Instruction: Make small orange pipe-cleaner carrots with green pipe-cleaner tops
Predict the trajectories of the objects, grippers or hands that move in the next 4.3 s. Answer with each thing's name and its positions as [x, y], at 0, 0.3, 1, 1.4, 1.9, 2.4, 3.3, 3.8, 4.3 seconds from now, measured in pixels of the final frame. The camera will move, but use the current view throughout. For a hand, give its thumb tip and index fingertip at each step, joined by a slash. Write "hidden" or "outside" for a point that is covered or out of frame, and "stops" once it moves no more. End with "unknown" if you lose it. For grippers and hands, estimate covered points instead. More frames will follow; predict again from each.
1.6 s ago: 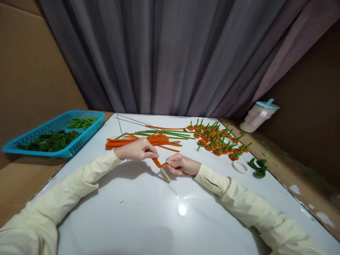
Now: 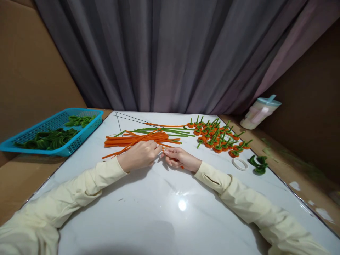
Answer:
coiled orange pipe cleaner: [163, 149] [162, 151] [161, 162] [164, 154] [162, 146] [163, 146] [162, 153] [160, 155] [167, 170]
wooden stick: [163, 148] [161, 150] [168, 171] [173, 158] [171, 146] [170, 148] [164, 153] [165, 160] [170, 175]
left hand: [154, 151]/[156, 153] [150, 151]/[152, 153] [161, 155]/[155, 161] [161, 150]/[157, 151] [155, 145]/[153, 143] [161, 140]/[153, 150] [154, 154]/[156, 160] [160, 149]/[154, 157] [162, 162]/[171, 164]
right hand: [165, 151]/[163, 157] [165, 153]/[164, 156] [168, 158]/[169, 161] [169, 151]/[170, 152] [169, 148]/[167, 156] [168, 150]/[167, 156] [171, 158]/[167, 160] [167, 157]/[167, 163] [173, 172]/[165, 181]

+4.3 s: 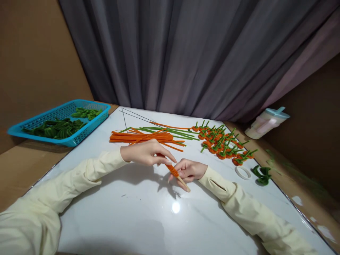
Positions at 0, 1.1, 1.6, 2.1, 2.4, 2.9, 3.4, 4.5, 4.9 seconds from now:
coiled orange pipe cleaner: [173, 171] [174, 169] [177, 169] [177, 169] [179, 166] [180, 153] [184, 153] [178, 175] [184, 175]
wooden stick: [177, 176] [179, 172] [183, 174] [184, 174] [187, 171] [186, 153] [186, 154] [188, 184] [192, 180]
left hand: [169, 162]/[178, 165] [171, 174]/[176, 169] [169, 167]/[170, 171] [178, 173]/[174, 174] [180, 168]/[176, 171] [177, 155]/[173, 158] [175, 157]/[183, 151] [181, 180]/[191, 157] [183, 177]/[192, 151]
right hand: [180, 174]/[169, 181] [183, 176]/[181, 177] [181, 173]/[180, 176] [181, 169]/[185, 177] [186, 164]/[187, 174] [187, 154]/[179, 160] [182, 157]/[179, 166] [188, 180]/[180, 184] [193, 174]/[185, 185]

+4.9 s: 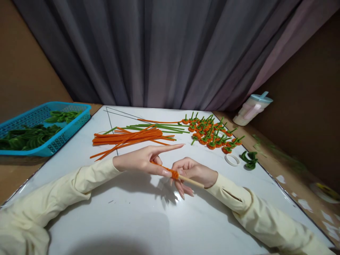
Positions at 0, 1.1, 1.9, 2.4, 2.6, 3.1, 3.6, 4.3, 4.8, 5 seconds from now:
coiled orange pipe cleaner: [170, 172] [170, 153] [168, 159] [168, 162] [172, 166] [168, 149] [165, 147] [169, 146] [169, 150] [169, 151]
wooden stick: [179, 176] [174, 152] [170, 159] [172, 163] [172, 159] [172, 151] [169, 149] [173, 148] [172, 153] [172, 153]
left hand: [169, 175]/[179, 146] [161, 157]/[170, 150] [164, 161]/[169, 161] [166, 164]/[167, 158] [159, 164]/[168, 163] [166, 142]/[163, 146] [165, 143]/[163, 150] [162, 136]/[167, 143] [163, 142]/[167, 150] [164, 143]/[168, 148]
right hand: [178, 170]/[172, 183] [170, 156]/[166, 163] [176, 162]/[174, 163] [170, 159]/[171, 158] [172, 164]/[171, 162] [180, 155]/[174, 151] [173, 151]/[171, 150] [174, 153]/[175, 147] [175, 156]/[173, 153] [175, 157]/[174, 154]

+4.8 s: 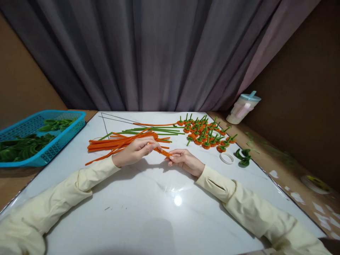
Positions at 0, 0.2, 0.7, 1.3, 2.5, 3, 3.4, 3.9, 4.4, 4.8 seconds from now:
coiled orange pipe cleaner: [164, 152] [164, 153] [166, 168] [157, 162] [156, 164] stops
wooden stick: [167, 154] [167, 155] [169, 167] [164, 158] [160, 163] stops
white tape roll: [226, 158] [226, 158] [226, 158] [225, 157] [169, 157] stops
left hand: [157, 145]/[162, 152] [158, 145]/[163, 150] [169, 171]/[165, 178] [162, 159]/[162, 163] [162, 160]/[161, 165] [162, 161]/[164, 166] [162, 162]/[163, 167] [162, 162]/[164, 167] [162, 162]/[167, 169] [162, 163]/[167, 169]
right hand: [170, 158]/[168, 155] [170, 159]/[170, 156] [170, 170]/[163, 161] [223, 156]/[223, 152] [177, 166]/[165, 158] [180, 165]/[167, 159] [179, 167]/[166, 161] [176, 167]/[165, 163] [181, 164]/[167, 160] [178, 166]/[166, 161]

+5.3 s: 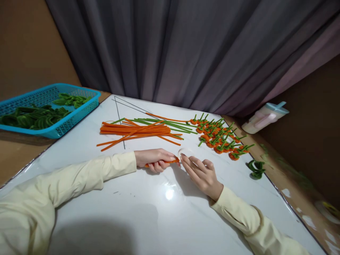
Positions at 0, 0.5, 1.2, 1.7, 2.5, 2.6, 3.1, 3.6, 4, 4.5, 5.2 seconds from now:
wooden stick: [174, 161] [174, 161] [175, 159] [176, 162] [179, 162] [178, 162] [178, 163] [177, 163] [177, 162] [180, 160] [181, 163]
white tape roll: [185, 157] [184, 156] [185, 153] [185, 155] [187, 158] [186, 157] [186, 158] [186, 158] [185, 158] [192, 152] [229, 171]
right hand: [191, 167]/[179, 161] [187, 168]/[175, 162] [193, 160]/[181, 158] [193, 160]/[181, 160] [197, 163]/[184, 162] [197, 164]/[183, 162] [197, 164]/[183, 162] [197, 164]/[182, 162] [194, 166]/[181, 162] [203, 162]/[187, 159] [191, 169]/[190, 157]

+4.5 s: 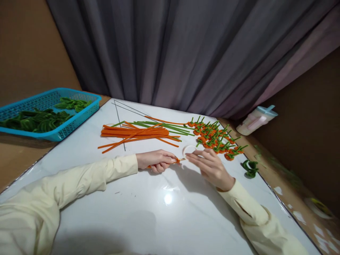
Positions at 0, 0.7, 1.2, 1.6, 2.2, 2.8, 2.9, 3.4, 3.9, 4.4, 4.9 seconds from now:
coiled orange pipe cleaner: [174, 161] [172, 164] [171, 152] [172, 145] [169, 148] [170, 148] [172, 149] [173, 151] [171, 150] [173, 155] [176, 159]
wooden stick: [179, 160] [180, 163] [173, 154] [173, 147] [171, 150] [172, 150] [173, 150] [169, 145] [171, 150] [167, 148] [164, 152]
white tape roll: [190, 152] [224, 170] stops
left hand: [179, 161]/[179, 164] [180, 163]/[179, 167] [174, 136]/[177, 147] [172, 130]/[177, 134] [168, 127]/[170, 134] [167, 130]/[173, 134] [169, 132]/[174, 136] [173, 138]/[181, 143] [171, 130]/[172, 126] [175, 139]/[181, 135] [180, 154]/[186, 146]
right hand: [200, 161]/[186, 159] [189, 169]/[188, 157] [179, 159]/[180, 164] [176, 153]/[173, 157] [170, 160]/[171, 162] [173, 157]/[171, 160] [173, 157]/[172, 156] [173, 159]/[174, 159] [173, 158]/[170, 165] [173, 160]/[171, 160] [172, 161]/[170, 160]

